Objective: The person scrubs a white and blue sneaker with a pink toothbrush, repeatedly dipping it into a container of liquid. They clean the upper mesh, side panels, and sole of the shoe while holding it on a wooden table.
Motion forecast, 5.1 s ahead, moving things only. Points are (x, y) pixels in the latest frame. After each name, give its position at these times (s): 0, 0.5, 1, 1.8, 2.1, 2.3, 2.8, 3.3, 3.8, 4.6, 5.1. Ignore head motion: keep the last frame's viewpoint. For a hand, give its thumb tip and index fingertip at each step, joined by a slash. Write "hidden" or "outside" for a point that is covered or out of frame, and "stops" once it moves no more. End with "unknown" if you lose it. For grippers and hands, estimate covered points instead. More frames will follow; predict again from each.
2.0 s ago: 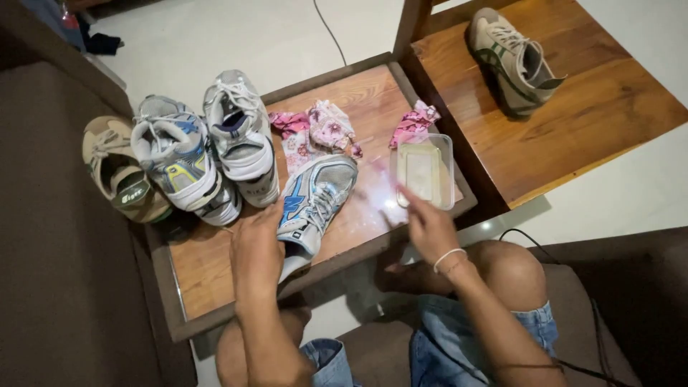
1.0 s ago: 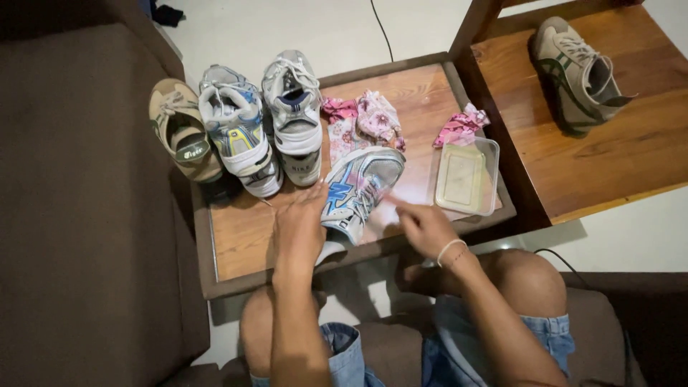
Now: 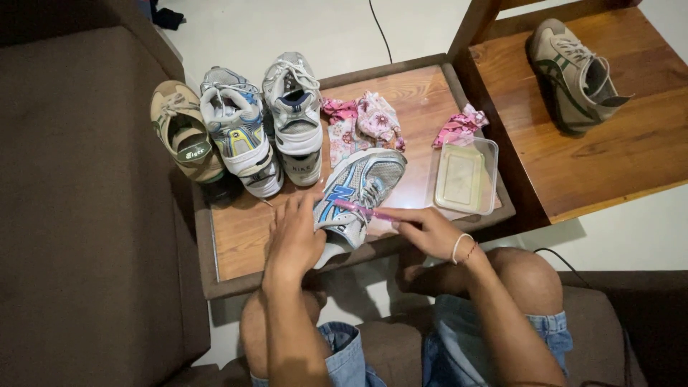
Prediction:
pink toothbrush: (362, 211) (388, 194) (480, 182) (378, 193) (363, 206) (378, 185) (372, 202) (355, 224) (365, 206) (483, 167) (477, 184)
left hand: (318, 233)/(319, 198) (317, 232)/(316, 203) (314, 226)/(314, 203) (310, 229)/(317, 204) (308, 230)/(318, 205) (309, 230)/(318, 206) (323, 239)/(307, 216) (324, 243)/(307, 221) (330, 250)/(306, 223) (326, 244)/(306, 220) (328, 239)/(307, 217)
right hand: (397, 225)/(376, 211) (404, 215)/(390, 197) (488, 216)/(484, 189) (407, 223)/(387, 195) (400, 229)/(370, 207) (407, 217)/(382, 189) (399, 224)/(378, 208) (391, 239)/(364, 221) (398, 230)/(374, 208) (490, 204)/(490, 175) (488, 218)/(481, 192)

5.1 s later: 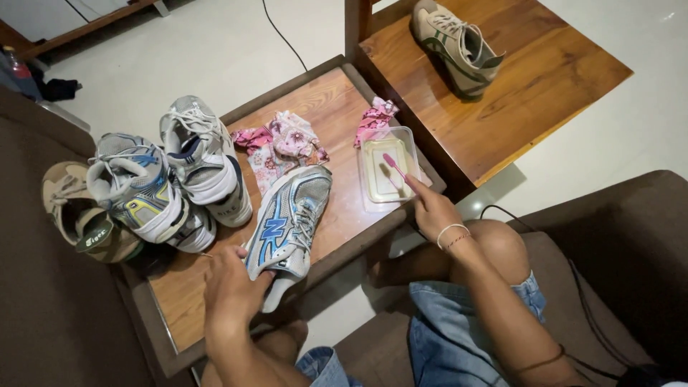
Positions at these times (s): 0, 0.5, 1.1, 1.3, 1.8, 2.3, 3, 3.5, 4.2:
pink toothbrush: (400, 171) (308, 222) (307, 207) (316, 200) (294, 230) (300, 202) (293, 236) (305, 205) (291, 248)
left hand: (271, 272)/(244, 257) (256, 269)/(235, 233) (273, 280)/(250, 255) (273, 281)/(251, 248) (268, 274)/(244, 231) (274, 277)/(245, 231) (269, 278)/(240, 231) (270, 275)/(232, 232) (281, 273)/(233, 243)
right hand: (419, 200)/(407, 176) (347, 240)/(319, 222) (341, 232)/(322, 216) (346, 225)/(325, 208) (329, 244)/(311, 236) (336, 224)/(311, 206) (332, 245)/(308, 235) (335, 226)/(312, 210) (318, 255)/(295, 246)

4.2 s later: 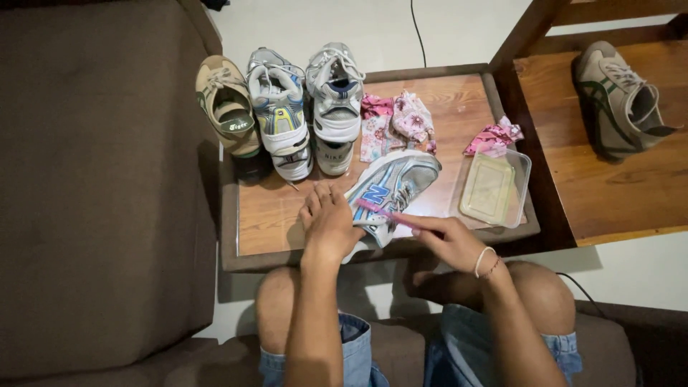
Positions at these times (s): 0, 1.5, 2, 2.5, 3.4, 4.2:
white and blue sneaker: (386, 196) (377, 199) (378, 201) (377, 200) (383, 214) (372, 197)
pink toothbrush: (387, 214) (421, 176) (407, 198) (423, 179) (392, 228) (422, 186)
left hand: (363, 232)/(331, 186) (352, 218)/(306, 208) (357, 227)/(311, 217) (354, 233)/(310, 211) (363, 259)/(301, 203) (348, 236)/(302, 203)
right hand: (410, 232)/(392, 214) (441, 211)/(431, 186) (434, 224)/(419, 205) (441, 212)/(426, 195) (417, 245)/(389, 227) (437, 216)/(427, 194)

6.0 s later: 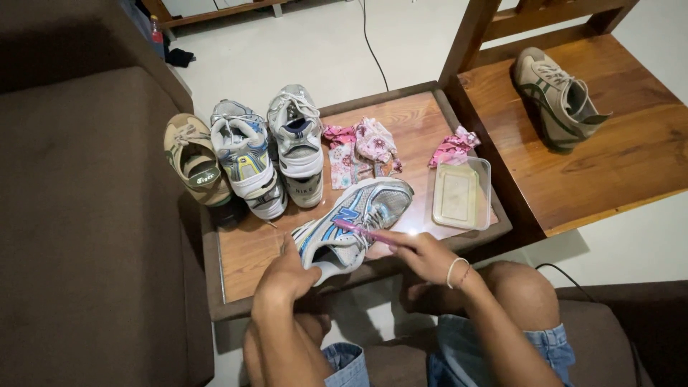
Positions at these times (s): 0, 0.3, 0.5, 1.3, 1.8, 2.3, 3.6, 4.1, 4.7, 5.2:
white and blue sneaker: (350, 224) (350, 224) (349, 223) (348, 227) (358, 236) (340, 231) (336, 234) (335, 231) (334, 226) (334, 226)
pink toothbrush: (363, 231) (367, 234) (389, 226) (462, 210) (435, 205) (353, 251) (343, 250) (356, 222) (348, 244) (359, 235)
left hand: (317, 270)/(285, 236) (316, 270)/(284, 238) (318, 271)/(284, 239) (333, 272)/(313, 248) (331, 270)/(320, 271) (308, 247)/(301, 262) (280, 252)/(291, 242) (270, 250)/(285, 247) stops
right hand: (388, 249)/(370, 230) (393, 249)/(373, 232) (404, 245)/(389, 233) (472, 237)/(467, 214) (452, 236)/(440, 208) (384, 276)/(362, 254) (374, 277)/(350, 253) (378, 252)/(363, 227) (374, 270)/(362, 254) (376, 258)/(366, 241)

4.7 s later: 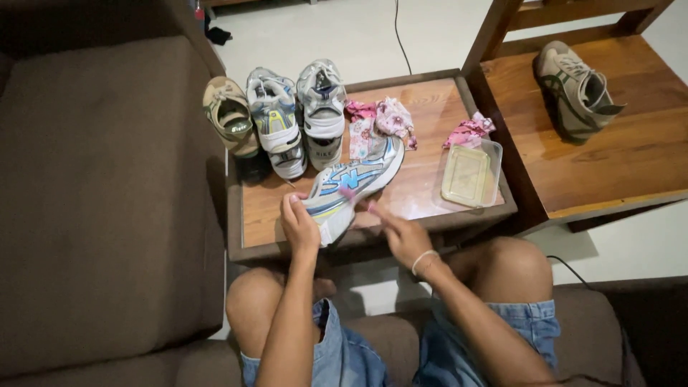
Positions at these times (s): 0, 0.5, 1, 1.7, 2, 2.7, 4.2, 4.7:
white and blue sneaker: (353, 186) (352, 186) (353, 186) (354, 190) (355, 187) (355, 185) (366, 195) (363, 194)
pink toothbrush: (363, 203) (374, 197) (347, 215) (345, 216) (342, 214) (382, 201) (399, 191) (483, 183)
left hand: (291, 197)/(304, 200) (293, 197)/(303, 198) (294, 198)/(305, 200) (290, 202)/(310, 209) (288, 200)/(308, 207) (310, 196)/(308, 197) (331, 198)/(315, 204) (331, 197)/(315, 202)
right hand: (385, 229)/(375, 213) (387, 219)/(380, 203) (366, 222)/(359, 221) (363, 222)/(356, 224) (364, 225)/(359, 229) (400, 213)/(394, 220) (417, 209)/(413, 214) (486, 206)/(485, 184)

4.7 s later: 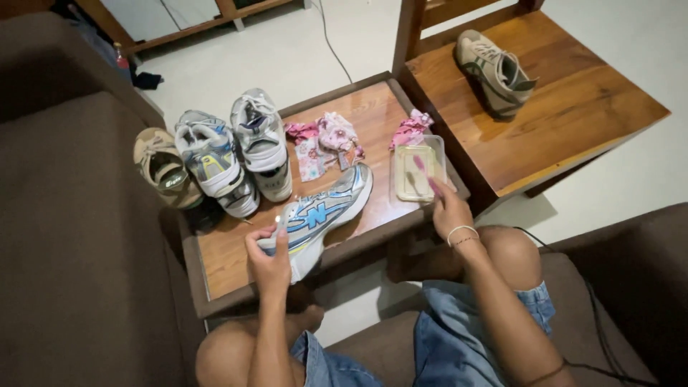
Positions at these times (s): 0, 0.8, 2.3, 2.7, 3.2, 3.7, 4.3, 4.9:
pink toothbrush: (429, 178) (350, 201) (344, 222) (345, 205) (329, 232) (342, 203) (310, 229) (320, 226)
left hand: (282, 229)/(268, 238) (278, 230)/(266, 237) (274, 232)/(265, 237) (275, 233)/(266, 237) (272, 232)/(264, 234) (259, 232)/(265, 231) (249, 234)/(266, 226) (261, 231)/(263, 227)
right hand: (437, 200)/(431, 179) (375, 228)/(360, 206) (364, 245)/(355, 236) (363, 227)/(347, 210) (360, 255)/(343, 244) (368, 229)/(351, 210) (343, 248)/(320, 238) (354, 241)/(329, 227)

